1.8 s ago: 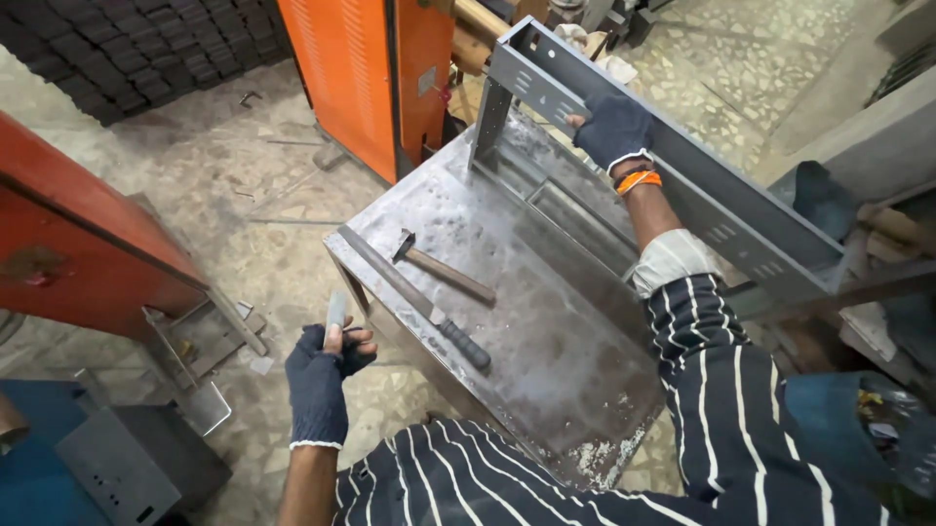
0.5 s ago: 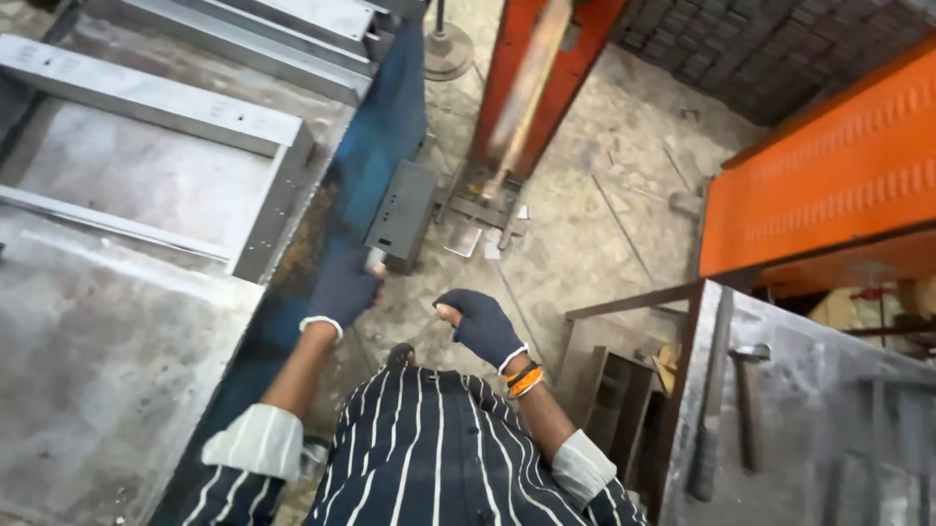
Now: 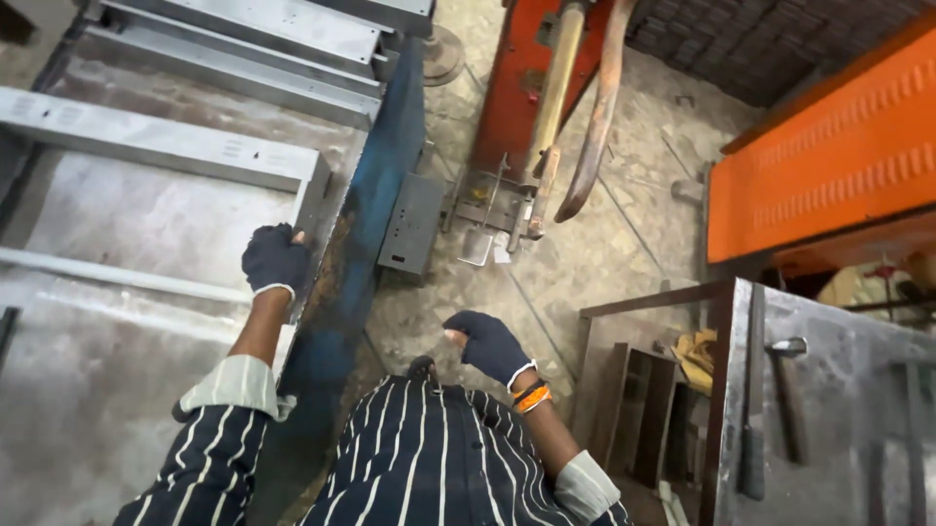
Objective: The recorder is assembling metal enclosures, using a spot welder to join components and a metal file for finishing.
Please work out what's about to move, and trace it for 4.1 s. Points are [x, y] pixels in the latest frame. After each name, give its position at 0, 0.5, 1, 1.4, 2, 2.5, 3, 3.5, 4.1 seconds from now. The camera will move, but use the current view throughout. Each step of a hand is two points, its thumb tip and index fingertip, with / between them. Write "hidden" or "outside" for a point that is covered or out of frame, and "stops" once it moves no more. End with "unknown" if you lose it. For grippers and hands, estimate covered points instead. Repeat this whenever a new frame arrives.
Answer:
grey metal enclosure frame: [154, 205] [193, 216] [268, 306] [433, 377] [512, 399] [716, 461] [676, 444] [594, 388] [544, 343]
small flat metal strip: hidden hidden hidden hidden hidden hidden [569, 431] [535, 386] [454, 265]
left hand: [301, 233]/[293, 235] [304, 250]/[294, 250] [397, 337]/[380, 331] [530, 360]/[512, 362] [637, 380]/[612, 387] [624, 410]/[611, 412] [588, 422]/[584, 428] [551, 378]/[549, 390] [456, 276]/[456, 258]
right hand: [448, 333]/[449, 328] [458, 337]/[462, 331] [446, 318]/[438, 306] [506, 318]/[489, 308] [588, 329]/[569, 335] [647, 375]/[617, 338] [621, 360]/[587, 322] [576, 298]/[571, 275] [537, 330]/[569, 246]

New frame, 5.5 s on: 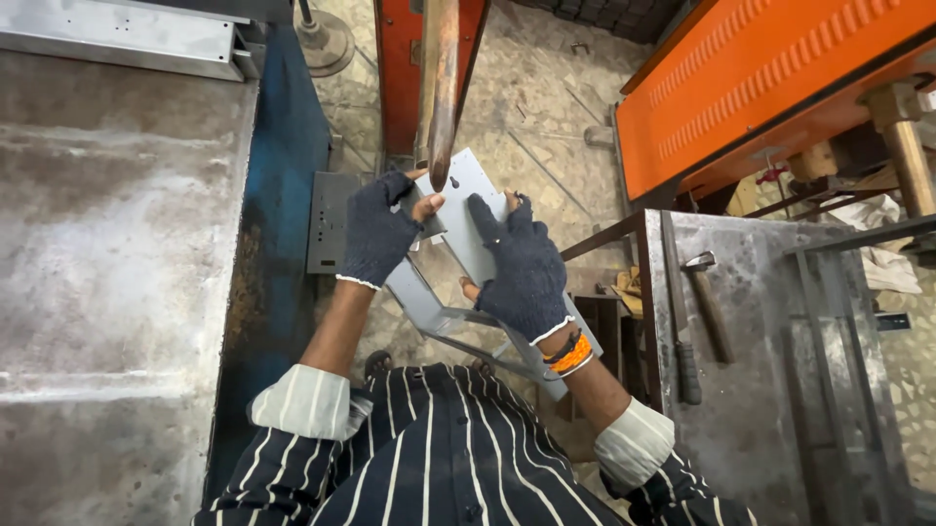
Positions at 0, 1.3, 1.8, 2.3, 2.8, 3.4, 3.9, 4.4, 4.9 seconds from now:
grey metal enclosure frame: [475, 278] [478, 298] [464, 295] [467, 292] [485, 295] [484, 295] [504, 279] [519, 273] [517, 278]
small flat metal strip: [409, 202] [423, 189] [431, 185] [425, 188] [422, 185] [419, 181] [408, 187] stops
right hand: [468, 286]/[473, 196] [462, 296]/[484, 197] [465, 281]/[493, 193] [464, 278]/[485, 191] [471, 280]/[487, 191] [478, 282]/[491, 188] stops

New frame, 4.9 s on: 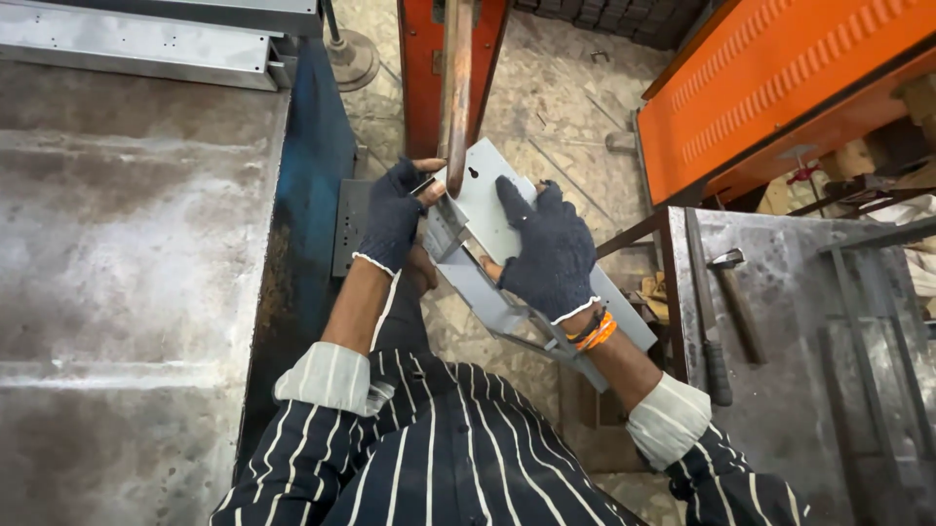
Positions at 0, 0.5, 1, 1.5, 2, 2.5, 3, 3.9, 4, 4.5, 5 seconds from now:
small flat metal strip: [423, 186] [429, 188] [448, 203] [452, 202] [455, 208] [454, 205] [449, 204] [448, 204] [451, 205] [445, 188] [435, 189]
left hand: [443, 184]/[440, 164] [446, 208]/[444, 174] [469, 228]/[442, 173] [475, 220]/[449, 164] [471, 227]/[453, 168] [473, 219]/[448, 167] [472, 219]/[447, 171] [468, 219]/[448, 171] [466, 219]/[449, 171] [467, 203]/[443, 162] [457, 185]/[441, 158]
right hand: [486, 264]/[502, 179] [488, 266]/[506, 180] [494, 268]/[508, 181] [482, 266]/[511, 179] [480, 254]/[507, 166] [480, 252]/[504, 168] [481, 255]/[504, 170] [481, 257]/[501, 167] [481, 258]/[501, 170] [479, 247]/[496, 159] [475, 242]/[486, 153]

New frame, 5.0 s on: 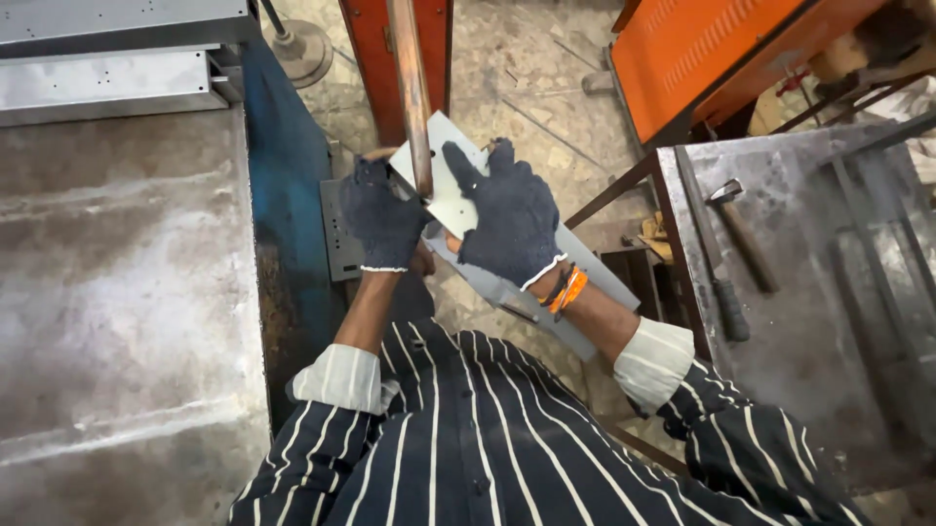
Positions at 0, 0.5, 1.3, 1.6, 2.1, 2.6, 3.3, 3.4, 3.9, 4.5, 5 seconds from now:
grey metal enclosure frame: [509, 245] [521, 234] [546, 198] [538, 213] [517, 276] [502, 292] [542, 355] [543, 368] [492, 338] [447, 338] [427, 340]
small flat metal strip: [402, 184] [422, 196] [443, 203] [439, 200] [435, 214] [434, 224] [408, 243] [396, 237] [391, 238] [517, 266] [168, 286]
left hand: [425, 174]/[401, 150] [456, 214]/[389, 145] [471, 214]/[383, 164] [468, 214]/[387, 163] [451, 228]/[412, 186] [449, 254]/[421, 203] [403, 260]/[403, 266] [390, 255]/[399, 262] [373, 258]/[386, 270] [495, 304]/[494, 284] [116, 324]/[152, 317]
right hand: [453, 233]/[446, 139] [473, 236]/[464, 148] [495, 229]/[460, 154] [504, 239]/[464, 162] [479, 272]/[472, 184] [461, 284]/[502, 192] [492, 346]/[540, 250] [500, 364]/[556, 262] [630, 384]/[694, 276] [489, 338]/[504, 328] [516, 344]/[535, 321]

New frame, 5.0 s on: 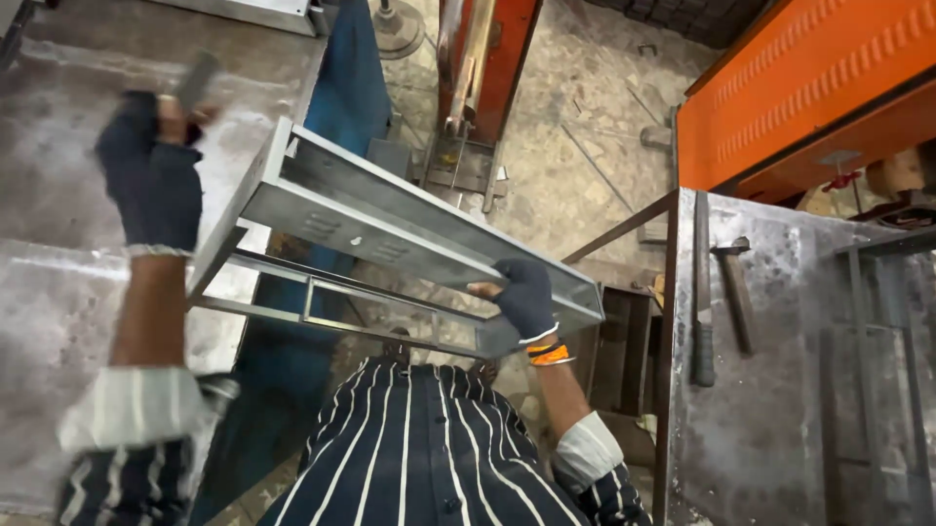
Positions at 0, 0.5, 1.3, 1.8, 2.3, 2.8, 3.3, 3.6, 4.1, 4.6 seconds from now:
grey metal enclosure frame: [395, 256] [383, 295] [361, 216] [367, 160] [363, 157] [360, 150] [368, 149] [373, 155] [374, 150] [372, 147]
small flat metal strip: [193, 83] [363, 190] [363, 115] [365, 46] [360, 49] [385, 124] [477, 93] [473, 82] [466, 74] [454, 86]
left hand: [142, 88]/[172, 106] [342, 194]/[348, 227] [343, 116]/[353, 146] [345, 43]/[354, 68] [344, 46]/[357, 76] [360, 129]/[356, 128] [389, 96]/[389, 62] [390, 100]/[392, 66] [394, 97]/[394, 63] [394, 90]/[395, 60]
right hand: [471, 287]/[497, 277] [476, 305]/[479, 282] [403, 209]/[456, 143] [410, 140]/[458, 71] [407, 141]/[448, 70] [387, 126]/[414, 95] [490, 110]/[491, 96] [486, 93]/[482, 77] [440, 90]/[458, 53] [415, 103]/[462, 52]

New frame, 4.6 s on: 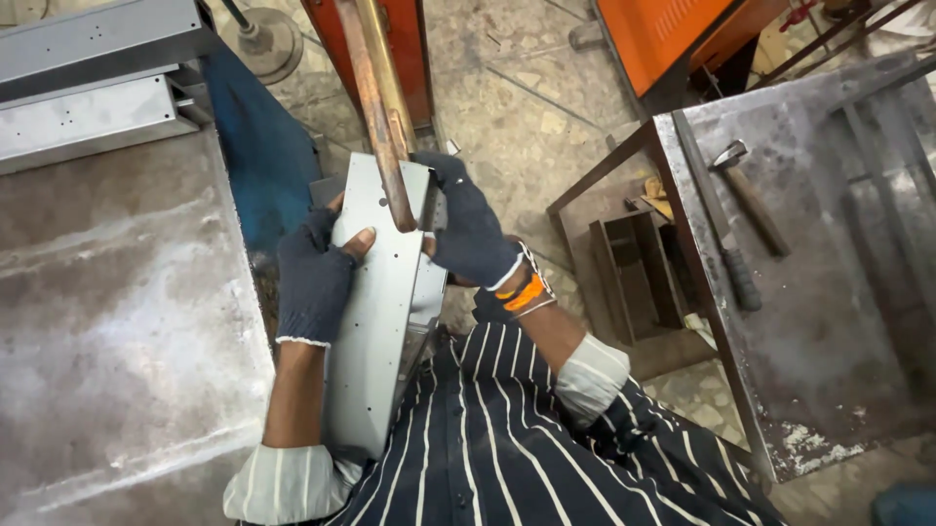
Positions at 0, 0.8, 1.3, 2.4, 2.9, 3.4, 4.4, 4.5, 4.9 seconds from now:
grey metal enclosure frame: [377, 304] [364, 323] [360, 329] [362, 337] [354, 335] [368, 321] [317, 334] [317, 319] [329, 341]
small flat metal strip: [426, 193] [416, 221] [419, 223] [420, 232] hidden hidden hidden [416, 255] [421, 272]
left hand: [368, 233]/[350, 195] [355, 257]/[339, 215] [352, 267]/[335, 226] [358, 265]/[341, 227] [356, 265]/[342, 226] [366, 246]/[329, 211] [344, 246]/[316, 222] [342, 246]/[318, 223] [334, 257]/[319, 246]
right hand: [398, 236]/[419, 158] [393, 251]/[412, 187] [412, 256]/[405, 192] [407, 271]/[405, 195] [404, 255]/[420, 196] [409, 245]/[419, 177] [422, 276]/[421, 236] [439, 270]/[421, 215] [433, 256]/[429, 229]

